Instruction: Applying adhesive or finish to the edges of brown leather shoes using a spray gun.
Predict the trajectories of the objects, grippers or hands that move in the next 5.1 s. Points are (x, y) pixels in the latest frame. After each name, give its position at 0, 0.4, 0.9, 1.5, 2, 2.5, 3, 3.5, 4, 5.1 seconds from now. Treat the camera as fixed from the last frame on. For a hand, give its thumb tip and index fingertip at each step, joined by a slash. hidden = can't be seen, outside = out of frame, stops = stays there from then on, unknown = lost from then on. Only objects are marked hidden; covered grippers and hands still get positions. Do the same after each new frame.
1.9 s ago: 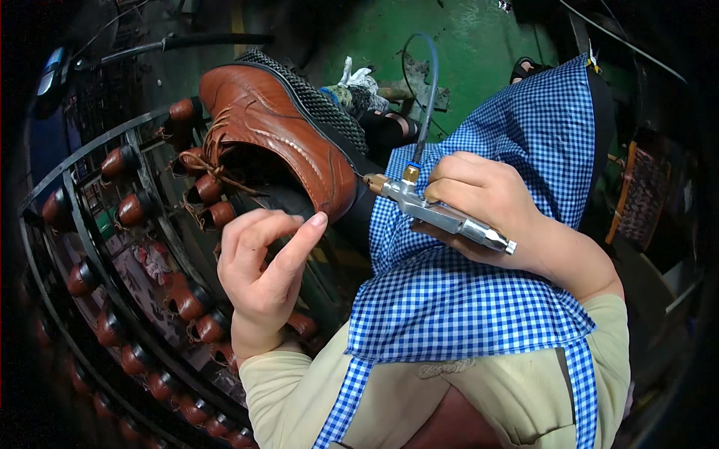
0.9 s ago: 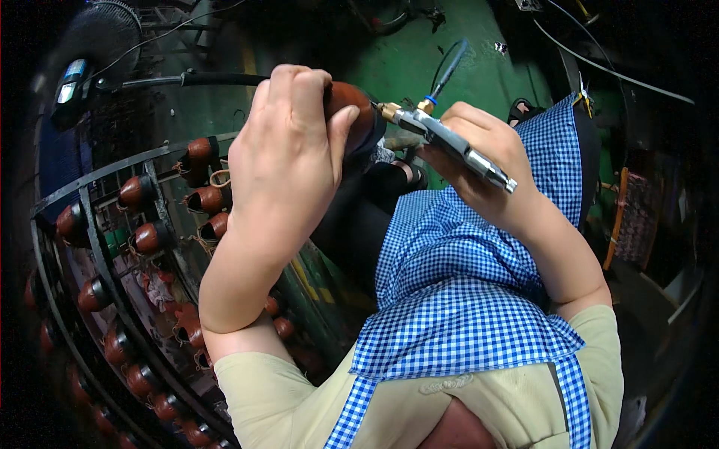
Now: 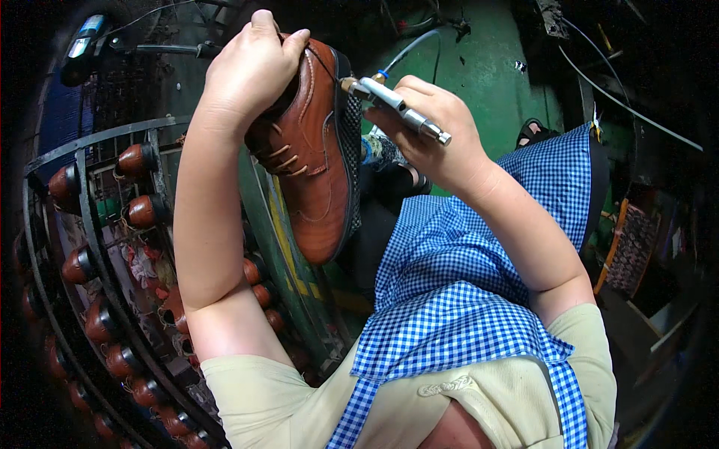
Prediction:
silver spray gun: (395, 107) (389, 154) (395, 192) (401, 195) (427, 220) (460, 232) (483, 211) (484, 160) (410, 103) (394, 178)
brown leather shoe: (312, 152) (310, 151) (307, 147) (305, 154) (310, 162) (315, 158) (315, 149) (286, 142) (308, 155) (304, 153)
black mesh turntable plate: (352, 129) (347, 108) (353, 121) (342, 121) (335, 117) (326, 115) (308, 113) (328, 149) (343, 175) (349, 116)
left hand: (303, 32)/(267, 36) (291, 33)/(255, 39) (240, 189)/(235, 170) (298, 253)/(298, 240) (320, 248)/(321, 234) (347, 234)/(369, 199) (377, 198)/(378, 153) (392, 136)/(371, 93) (340, 53)/(296, 52) (288, 55)/(258, 75)
right hand: (368, 119)/(389, 118) (372, 162)/(383, 152) (377, 204)/(390, 190) (385, 205)/(394, 195) (408, 235)/(420, 219) (444, 247)/(454, 227) (456, 226)/(470, 210) (456, 172)/(467, 164) (382, 119)/(396, 114) (374, 190)/(382, 181)

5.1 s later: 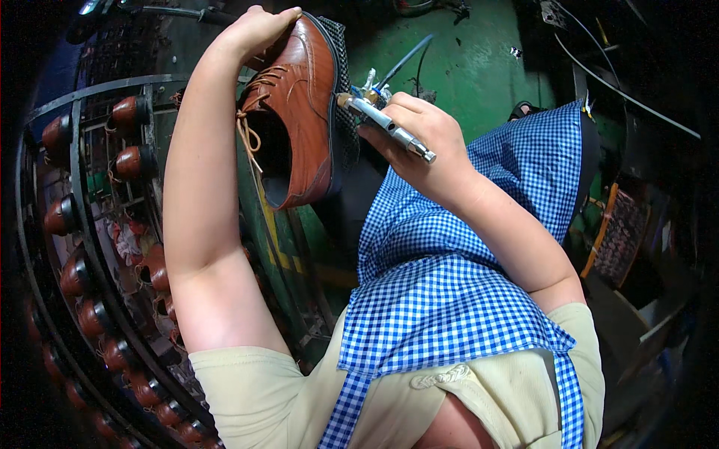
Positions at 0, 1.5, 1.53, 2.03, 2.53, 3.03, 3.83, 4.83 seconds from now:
silver spray gun: (386, 125) (453, 96) (457, 92) (458, 61) (467, 60) (430, 66) (404, 133) (396, 146)
brown leather shoe: (294, 112) (294, 96) (298, 96) (179, 239) (155, 183) (131, 209) stops
brown leather shoe: (160, 270) (160, 270) (160, 270) (160, 270) (160, 270) (164, 261) (288, 96) (293, 100)
black mesh turntable plate: (343, 79) (307, 111) (307, 111) (307, 111) (307, 111) (307, 111) (342, 88) (339, 85)
left hand: (289, 16)/(257, 35) (305, 192)/(289, 172) (300, 190)/(286, 172) (215, 273)/(200, 275) (141, 192)/(134, 196) (195, 261)/(181, 266) (312, 209)/(310, 199) (298, 217)/(300, 207)
right hand: (366, 135)/(375, 127) (442, 106)/(447, 103) (442, 103)/(447, 102) (443, 68)/(439, 66) (447, 68)/(446, 58) (399, 76)/(408, 64) (405, 143)/(410, 129) (374, 163)/(384, 152)

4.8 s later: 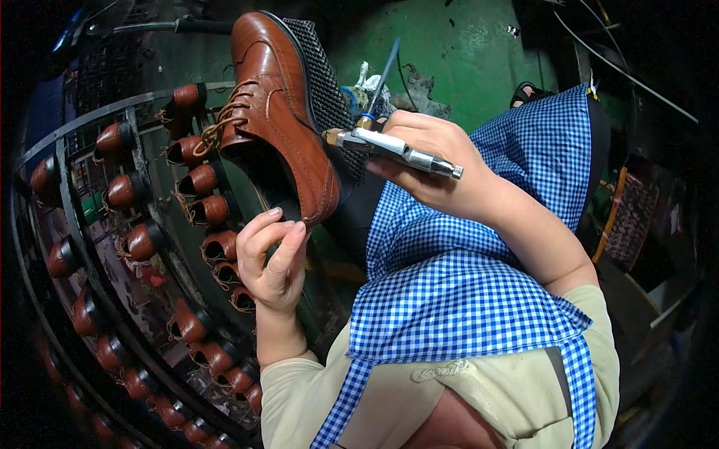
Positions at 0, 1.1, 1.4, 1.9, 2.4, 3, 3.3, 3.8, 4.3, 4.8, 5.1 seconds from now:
silver spray gun: (393, 152) (438, 193) (455, 203) (479, 145) (428, 39) (384, 64) (392, 83) (384, 96) (400, 130) (431, 154) (455, 165)
brown leather shoe: (281, 118) (293, 118) (297, 110) (371, 83) (302, 103) (288, 114) (287, 101) (285, 108) (283, 114) (292, 115) (294, 107)
black mesh turntable plate: (326, 95) (336, 97) (341, 91) (371, 50) (357, 66) (331, 68) (340, 39) (329, 44) (321, 58) (305, 50) (294, 51)
left hand: (304, 232)/(302, 225) (312, 228)/(335, 207) (326, 205)/(360, 175) (371, 107)/(369, 52) outside outside/(237, 1) (196, 135)/(193, 116) (267, 222)/(268, 198) (276, 218)/(291, 200) (302, 205)/(327, 178) (325, 191)/(359, 153)
right hand: (372, 171)/(381, 158) (418, 213)/(434, 198) (431, 222)/(448, 204) (447, 159)/(465, 146) (397, 53)/(411, 51) (355, 77)/(384, 79) (367, 93)/(384, 89) (361, 111)/(377, 103) (378, 143)/(392, 133) (409, 167)/(423, 156) (434, 182)/(445, 162)

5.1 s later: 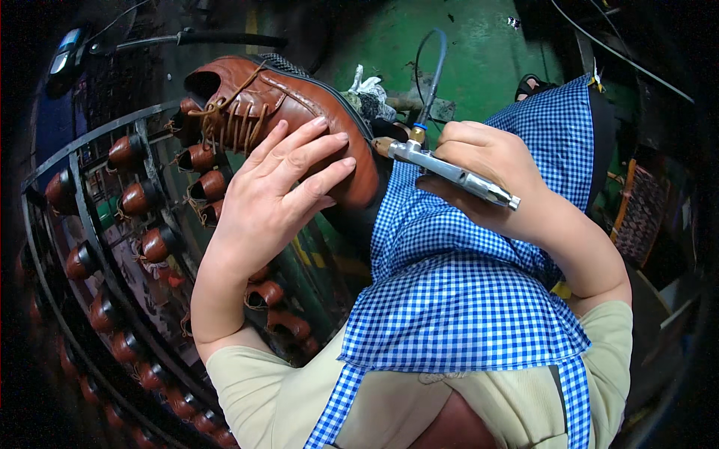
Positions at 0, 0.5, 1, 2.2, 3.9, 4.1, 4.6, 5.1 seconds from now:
silver spray gun: (446, 171) (482, 159) (461, 83) (359, 99) (420, 45) (399, 50) (401, 45) (419, 45)
brown leather shoe: (286, 121) (291, 104) (331, 63) (274, 123) (239, 172) (191, 331) (184, 269) (165, 296)
black mesh turntable plate: (283, 65) hidden hidden (324, 93) (307, 96) stops
left hand: (322, 199)/(351, 163) (337, 163)/(358, 105) (343, 76)/(324, 33) (271, 21)/(234, 39) (305, 217)/(281, 214) (262, 336)/(245, 340) (183, 258)/(178, 259) (225, 316)/(212, 320)
right hand: (426, 188)/(436, 168) (451, 179)/(468, 160) (425, 101)/(442, 95) (338, 114)/(356, 109) (399, 52)/(396, 44) (376, 67)/(380, 48) (374, 64)/(378, 49) (395, 59)/(390, 45)

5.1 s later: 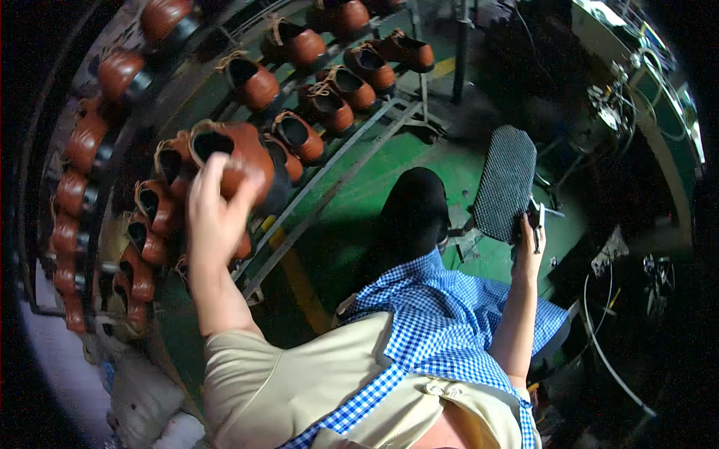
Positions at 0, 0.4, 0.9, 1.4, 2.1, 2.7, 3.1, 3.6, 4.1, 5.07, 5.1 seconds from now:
silver spray gun: (537, 226) (515, 225) (488, 241) (526, 263) (523, 261) (507, 291) (513, 302) (542, 287) (560, 222) (518, 219) (516, 221)
brown leather shoe: (238, 159) (505, 163) (536, 182) (530, 185) (530, 185) (543, 197) (556, 207) (567, 223) (513, 177) (502, 174) (502, 174)
black mesh turntable plate: (504, 183) (500, 181) (526, 225) (511, 226) (511, 217) (515, 218) (529, 218) (564, 209) (513, 208) (529, 180) (529, 180)
left hand: (258, 179)/(235, 163) (464, 234)/(460, 206) (449, 235)/(482, 237) (440, 231)/(476, 242) (441, 236)/(478, 244) (463, 233)/(493, 243) (497, 238)/(515, 242) (541, 226)/(567, 215) (564, 162)/(561, 134) (404, 196)/(431, 176) (403, 201)/(431, 179)
right hand: (525, 217)/(526, 206) (501, 218)/(502, 210) (481, 244)/(489, 243) (513, 261)/(519, 263) (509, 258)/(516, 250) (495, 288)/(504, 292) (500, 300)/(512, 302) (529, 278)/(539, 283) (550, 212)/(553, 218) (509, 213)/(518, 214) (506, 215)/(515, 214)

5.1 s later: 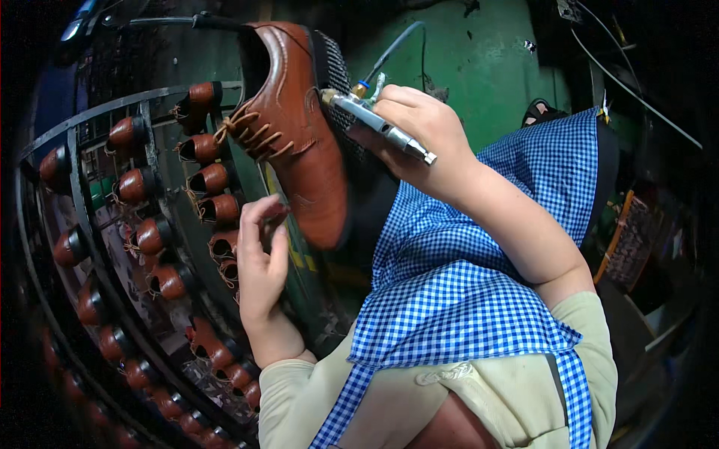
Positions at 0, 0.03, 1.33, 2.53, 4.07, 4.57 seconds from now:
silver spray gun: (379, 125) (379, 128) (485, 217) (434, 56) (449, 113) (444, 98)
brown leather shoe: (294, 132) (294, 132) (312, 140) (312, 107) (303, 88) (316, 89)
black mesh turntable plate: (335, 84) (335, 84) (359, 104) (340, 168) (357, 125) (364, 139)
left hand: (283, 230)/(276, 199) (287, 233)/(279, 201) (355, 228)/(379, 181) (359, 6)/(307, 3) outside/(256, 16) (325, 198)/(308, 183)
right hand: (363, 132)/(370, 122) (363, 139)/(368, 127) (466, 235)/(482, 212) (405, 65)/(414, 65) (418, 128)/(426, 119) (432, 112)/(431, 98)

